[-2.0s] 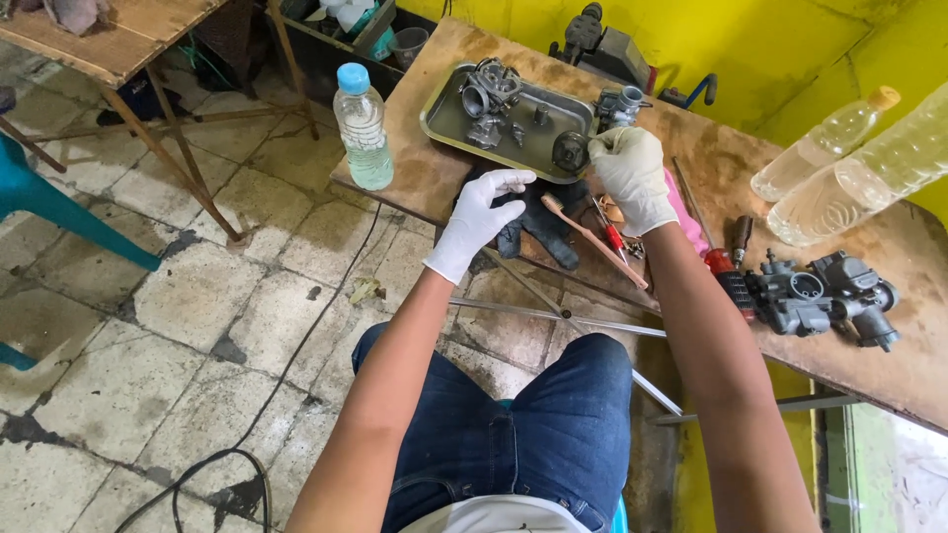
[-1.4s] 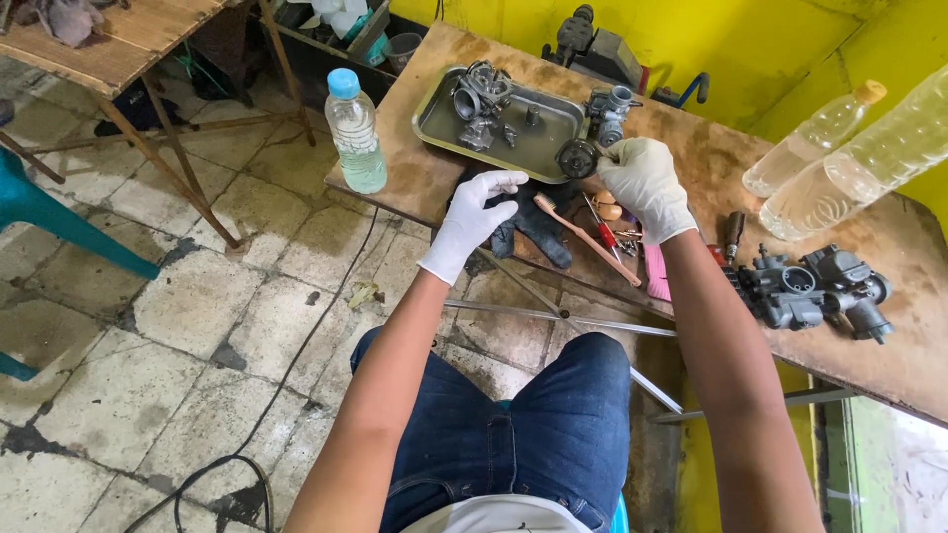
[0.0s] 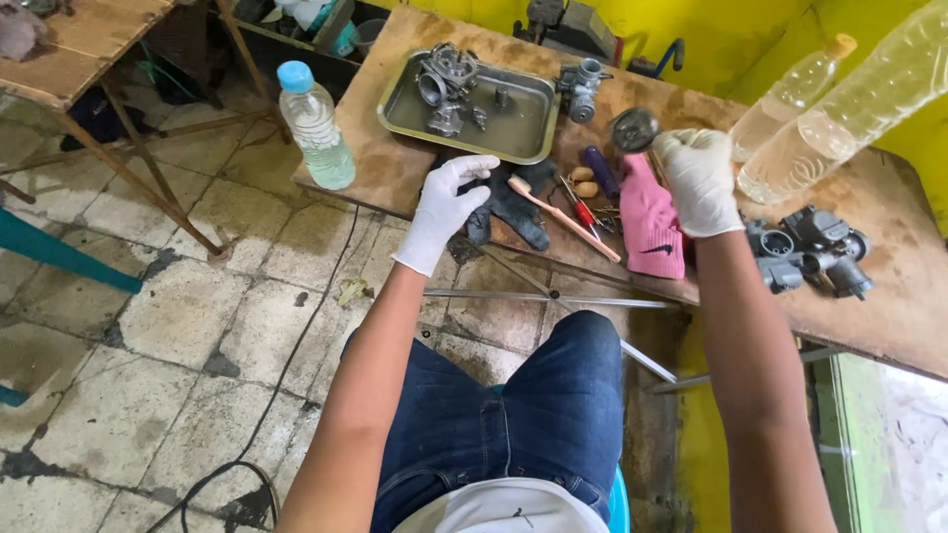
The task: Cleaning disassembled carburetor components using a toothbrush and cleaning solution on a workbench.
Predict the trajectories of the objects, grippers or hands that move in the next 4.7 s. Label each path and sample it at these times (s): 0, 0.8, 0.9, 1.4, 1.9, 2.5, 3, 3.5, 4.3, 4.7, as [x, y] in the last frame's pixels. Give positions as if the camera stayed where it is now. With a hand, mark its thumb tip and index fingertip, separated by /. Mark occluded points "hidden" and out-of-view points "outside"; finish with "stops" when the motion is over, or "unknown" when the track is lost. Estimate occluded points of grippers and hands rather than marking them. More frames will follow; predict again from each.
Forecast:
round dark metal carburetor cap: [634, 130] [690, 155] [684, 155] stops
peach toothbrush: [564, 218] [564, 218] [564, 218] [564, 218] [564, 218] [560, 216] [560, 175] [528, 110] [502, 94] [530, 107]
small metal carburetor part: [478, 117] [478, 117] [478, 117] [478, 117] [478, 117] [478, 117] [478, 117] [478, 117] [484, 120] [512, 131]
left hand: [490, 192]/[494, 162] [491, 190]/[496, 161] [492, 190]/[497, 160] [491, 191]/[495, 162] [477, 183]/[484, 155] [475, 179]/[481, 151] stops
right hand: [657, 148]/[652, 150] [711, 166]/[712, 170] [710, 168]/[710, 178] [692, 166]/[694, 170] [599, 185]/[606, 167] [554, 223]/[559, 215] [561, 187]/[561, 184] [509, 126]/[509, 116] [498, 110]/[499, 94] [521, 121]/[526, 110]

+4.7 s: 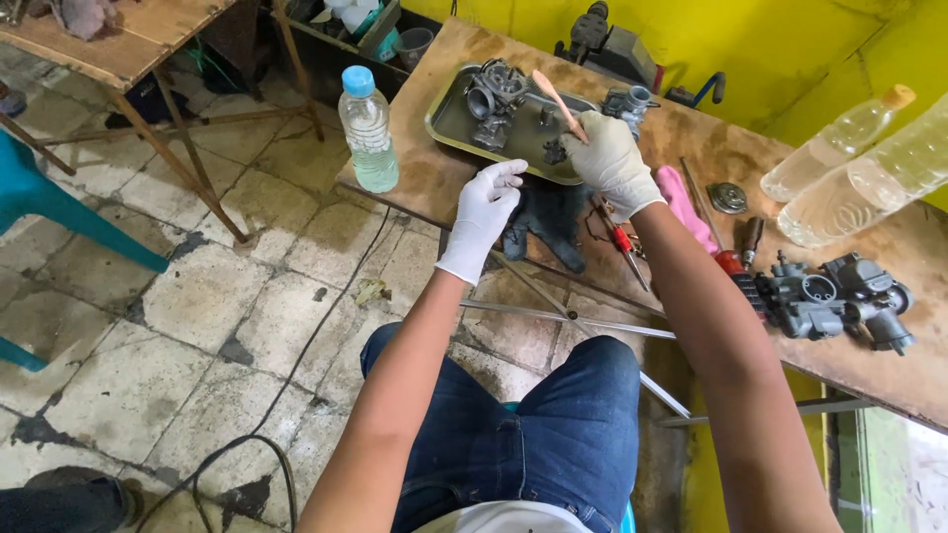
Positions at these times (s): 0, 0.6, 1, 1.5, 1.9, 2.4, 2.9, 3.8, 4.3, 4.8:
peach toothbrush: [576, 129] [581, 161] [568, 195] [605, 254] [597, 265] [600, 264] [599, 271] [573, 274] [575, 258] [579, 278]
small metal carburetor part: [555, 151] [554, 191] [547, 209] [550, 213] stops
left hand: [512, 192]/[521, 163] [514, 191]/[524, 162] [522, 191]/[525, 170] [544, 220]/[545, 181] [548, 235]/[559, 198] [565, 238]/[548, 208] [549, 240]/[547, 209] stops
right hand: [566, 142]/[572, 132] [569, 189]/[570, 176] [554, 216]/[552, 194] [602, 280]/[595, 234] [595, 277]/[592, 235] [591, 278]/[591, 235] [598, 285]/[596, 244] [572, 294]/[568, 255] [571, 273]/[573, 233] [580, 306]/[579, 259]

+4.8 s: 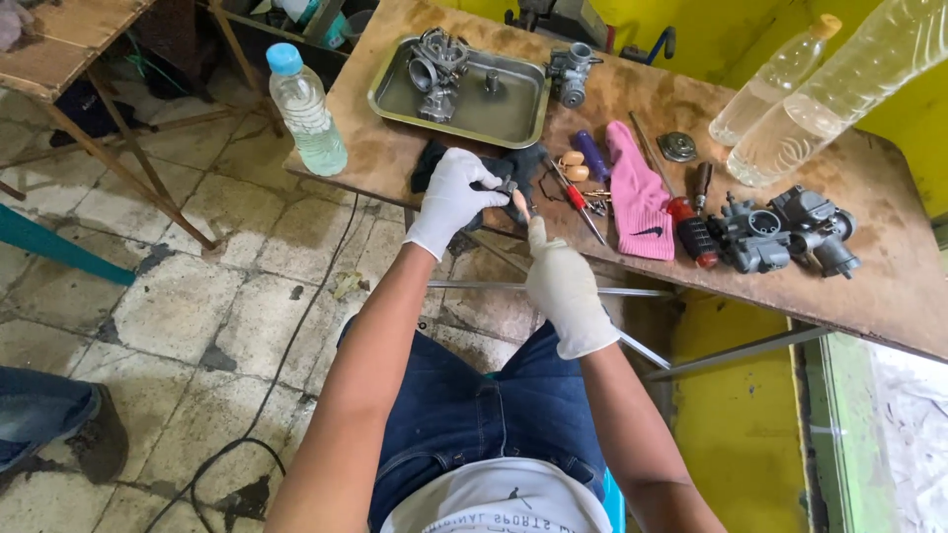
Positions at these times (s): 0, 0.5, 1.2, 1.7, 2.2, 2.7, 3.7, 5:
peach toothbrush: [539, 241] [533, 231] [531, 224] [533, 217] [536, 223] [539, 216] [523, 179] [542, 220]
right hand: [543, 269]/[538, 223] [530, 253]/[532, 209] [530, 239]/[529, 201] [520, 231]/[518, 221] [525, 230]/[520, 219] [534, 231]/[527, 195] [514, 192]/[520, 177] [535, 230]/[534, 197]

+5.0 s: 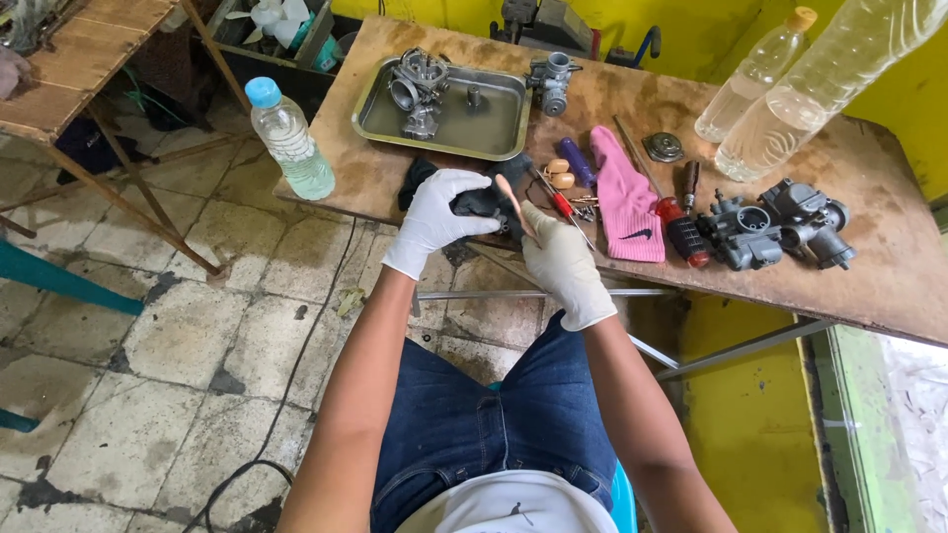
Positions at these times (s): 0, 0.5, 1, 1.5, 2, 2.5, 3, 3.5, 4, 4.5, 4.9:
peach toothbrush: [529, 228] [509, 202] [502, 195] [496, 194] [525, 239] [524, 230] [516, 226] [502, 228] [497, 233] [504, 222] [500, 224]
small metal carburetor part: [499, 207] [491, 209] [489, 198] [486, 195] [491, 193] stops
left hand: [497, 228]/[488, 182] [485, 205]/[487, 193] stops
right hand: [522, 239]/[520, 206] [495, 215]/[496, 196] [502, 206]/[503, 202] [495, 207]/[502, 201] [513, 249]/[514, 228] [521, 222]/[536, 205] [515, 236]/[521, 201] [498, 251]/[506, 212] [497, 257]/[505, 214] [495, 240]/[507, 205] [493, 249]/[504, 208]

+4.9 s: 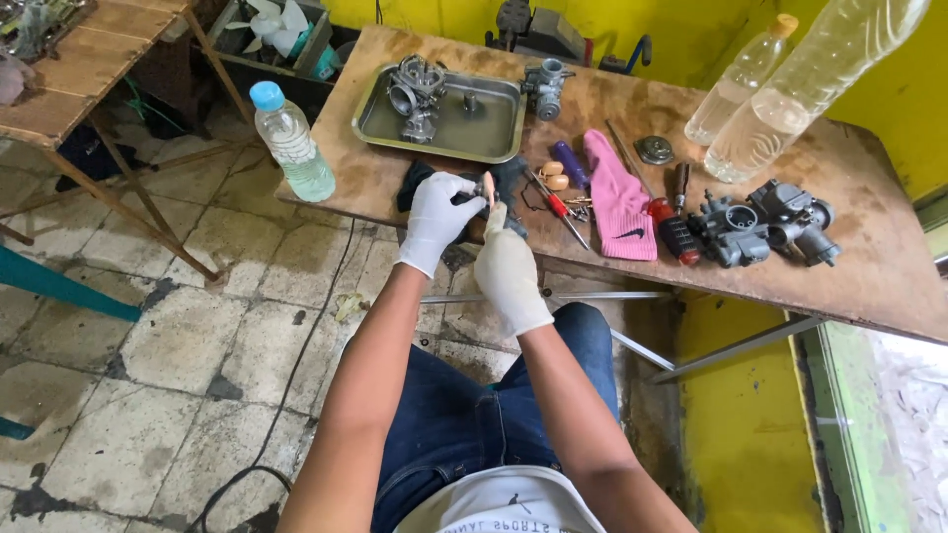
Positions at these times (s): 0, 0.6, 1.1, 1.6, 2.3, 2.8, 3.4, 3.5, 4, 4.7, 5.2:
peach toothbrush: [496, 227] [509, 237] [510, 237] [504, 224] [528, 222] [532, 250] [552, 216] [548, 216] [569, 207] [530, 175] [558, 164]
right hand: [490, 251]/[500, 211] [508, 264]/[514, 227] [510, 261]/[514, 217] [501, 241]/[501, 213] [506, 220]/[521, 223] [522, 258]/[514, 236] [561, 232]/[536, 205] [558, 235]/[534, 208] [574, 224]/[559, 194] [537, 181]/[530, 167] [562, 175]/[557, 162]

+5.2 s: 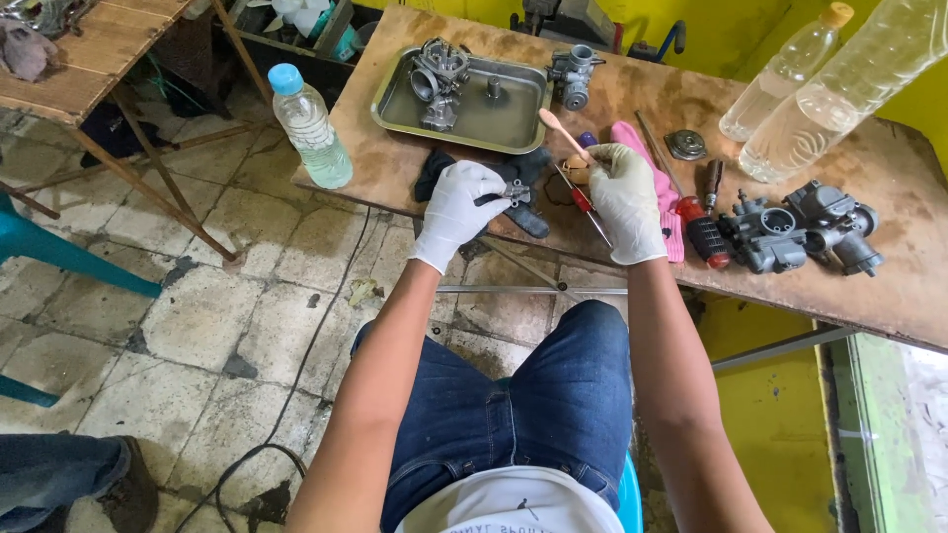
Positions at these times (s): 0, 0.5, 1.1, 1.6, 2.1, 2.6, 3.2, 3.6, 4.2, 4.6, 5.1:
peach toothbrush: [584, 154] [545, 178] [550, 185] [551, 188] [551, 187] [550, 186] [539, 181] [537, 179] [541, 180] stops
small metal carburetor part: [515, 192] [515, 193] [514, 191] [517, 184] [505, 186] [503, 189] [502, 133] [512, 126] [513, 131] [506, 131] [531, 129]
left hand: [507, 206]/[503, 198] [506, 205]/[503, 198] [505, 205]/[503, 198] [503, 197]/[502, 186] [508, 199]/[498, 179] [514, 202]/[501, 191] [517, 201]/[507, 179] stops
right hand: [588, 166]/[582, 153] [557, 186]/[546, 174] [530, 201]/[522, 182] [530, 181]/[522, 171] [506, 175]/[503, 160] [493, 185]/[491, 172] [510, 127]/[504, 114] [512, 127]/[510, 122] [519, 124]/[515, 117] [515, 131]/[510, 124] [539, 138]/[539, 135]

